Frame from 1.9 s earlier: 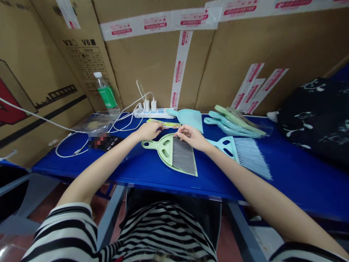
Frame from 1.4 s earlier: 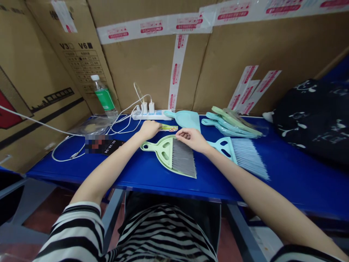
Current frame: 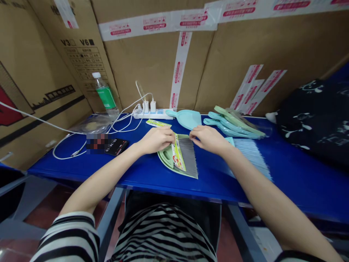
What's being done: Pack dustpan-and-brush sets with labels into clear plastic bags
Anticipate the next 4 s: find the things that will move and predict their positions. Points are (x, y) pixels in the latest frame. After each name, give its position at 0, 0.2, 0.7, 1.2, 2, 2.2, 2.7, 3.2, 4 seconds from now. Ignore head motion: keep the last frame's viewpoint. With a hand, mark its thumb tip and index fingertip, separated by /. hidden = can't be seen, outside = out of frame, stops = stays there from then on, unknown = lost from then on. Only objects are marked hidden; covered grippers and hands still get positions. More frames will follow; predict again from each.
left hand: (169, 140)/(172, 146) (170, 143)/(174, 149) (172, 146)/(179, 149) (182, 164)/(185, 155) (176, 148)/(174, 147) (162, 134)/(160, 138) (161, 137)/(158, 141) stops
right hand: (192, 138)/(191, 142) (195, 138)/(192, 142) (194, 136)/(191, 140) (183, 148)/(180, 141) (183, 145)/(181, 139) (184, 143)/(183, 139) (193, 137)/(190, 134) (193, 137)/(191, 135) (193, 136)/(188, 132)

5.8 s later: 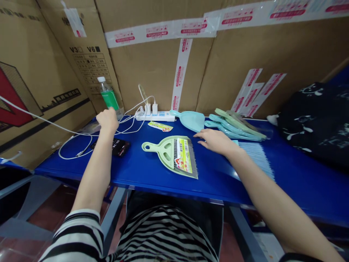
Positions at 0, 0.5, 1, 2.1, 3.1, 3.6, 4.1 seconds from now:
clear plastic bag: (100, 124) (114, 117) (114, 116) (167, 131) (179, 136) (179, 136) (188, 140)
left hand: (112, 119)/(111, 115) (121, 116)/(118, 117) (119, 115)/(118, 115) (171, 143)/(176, 145) (165, 142)/(167, 151) (166, 140)/(167, 149) (162, 133)/(162, 134)
right hand: (200, 141)/(192, 139) (196, 143)/(191, 137) (196, 143)/(190, 138) (194, 142)/(191, 141) (204, 138)/(197, 138) (188, 140)/(186, 142) (203, 134)/(198, 137)

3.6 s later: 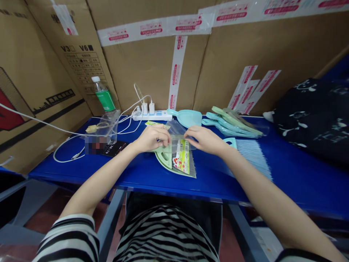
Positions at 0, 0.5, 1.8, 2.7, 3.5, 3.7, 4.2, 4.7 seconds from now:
green dustpan and brush set: (171, 154) (171, 154) (152, 154) (145, 150) (160, 149) (163, 146) stops
yellow-green printed paper label: (181, 155) (181, 155) (160, 156) (152, 151) (170, 147) (172, 145) (174, 145) (175, 145)
clear plastic bag: (176, 135) (186, 139) (189, 147) (191, 150) (189, 149) stops
left hand: (163, 140)/(164, 149) (159, 133)/(159, 134) (150, 144)/(148, 142) (143, 140)/(144, 139) (155, 142)/(150, 141) (157, 140)/(152, 140) (158, 139)/(154, 139) (160, 139)/(156, 139)
right hand: (186, 139)/(183, 141) (200, 132)/(195, 136) (193, 142)/(187, 141) (189, 144)/(189, 145) (188, 150)/(176, 140) (187, 151)/(174, 139) (187, 159)/(172, 142) (186, 163)/(170, 145)

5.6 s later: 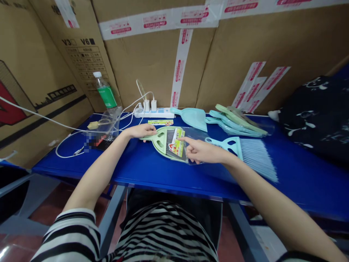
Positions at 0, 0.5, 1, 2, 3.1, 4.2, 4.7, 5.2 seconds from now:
green dustpan and brush set: (167, 142) (157, 149) (154, 159) (160, 163) (181, 151) stops
yellow-green printed paper label: (177, 142) (166, 151) (161, 166) (166, 172) (194, 154) (189, 155) stops
clear plastic bag: (191, 144) (194, 143) (190, 141) (165, 128) (150, 130) (141, 136) (138, 134) (146, 120)
left hand: (160, 137)/(153, 138) (152, 137)/(148, 139) (153, 146)/(151, 146) (156, 124)/(152, 116) (146, 126)/(148, 123) (146, 124)/(152, 118) (144, 118)/(149, 114) (149, 122)/(154, 120)
right hand: (188, 157)/(173, 141) (193, 150)/(180, 140) (191, 141)/(180, 137) (181, 133)/(176, 129) (190, 136)/(187, 134) (190, 135)/(187, 129) (187, 139)/(184, 134) (191, 134)/(187, 137)

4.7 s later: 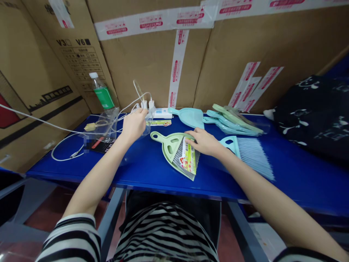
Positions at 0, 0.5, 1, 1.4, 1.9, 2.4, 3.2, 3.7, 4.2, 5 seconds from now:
green dustpan and brush set: (178, 151) (178, 151) (181, 148) (182, 149) (186, 144) (180, 149) (183, 149) (174, 148) (172, 148) (168, 140)
yellow-green printed paper label: (188, 155) (188, 154) (193, 151) (194, 152) (197, 147) (189, 152) (194, 152) (182, 152) (182, 152) (179, 142)
clear plastic bag: (136, 135) (143, 121) (144, 138) (150, 142) (153, 146) (155, 145) (156, 145) (164, 147) (164, 148) (163, 140)
left hand: (141, 119)/(146, 115) (147, 123)/(152, 121) (151, 130)/(152, 132) (156, 131)/(158, 128) (163, 136)/(167, 129) (154, 131)/(160, 127) (143, 131)/(146, 126) (145, 132)/(152, 125) (148, 133)/(149, 127) (142, 135)/(147, 130)
right hand: (185, 139)/(182, 134) (189, 134)/(185, 137) (193, 131)/(189, 136) (194, 130)/(190, 136) (200, 127)/(196, 134) (191, 132)/(188, 137) (192, 130)/(191, 134) (186, 132)/(183, 133) (185, 134)/(180, 132) (182, 135)/(180, 121)

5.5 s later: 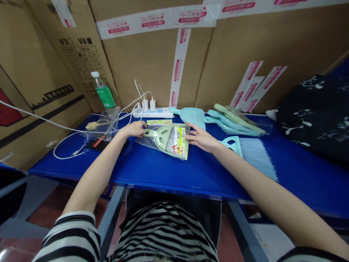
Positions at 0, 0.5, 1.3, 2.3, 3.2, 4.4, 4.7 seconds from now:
yellow-green printed paper label: (178, 141) (181, 140) (184, 139) (187, 144) (175, 141) (174, 139) (172, 139)
left hand: (141, 133)/(147, 128) (142, 133)/(148, 128) (139, 132)/(144, 126) (137, 129)/(144, 126) (138, 129)/(144, 125) (138, 130)/(144, 125) (136, 129)/(141, 124)
right hand: (181, 137)/(180, 124) (184, 133)/(181, 129) (185, 135)/(184, 128) (182, 148)/(176, 134) (173, 144)/(171, 132) (179, 143)/(179, 132) (180, 145)/(181, 135)

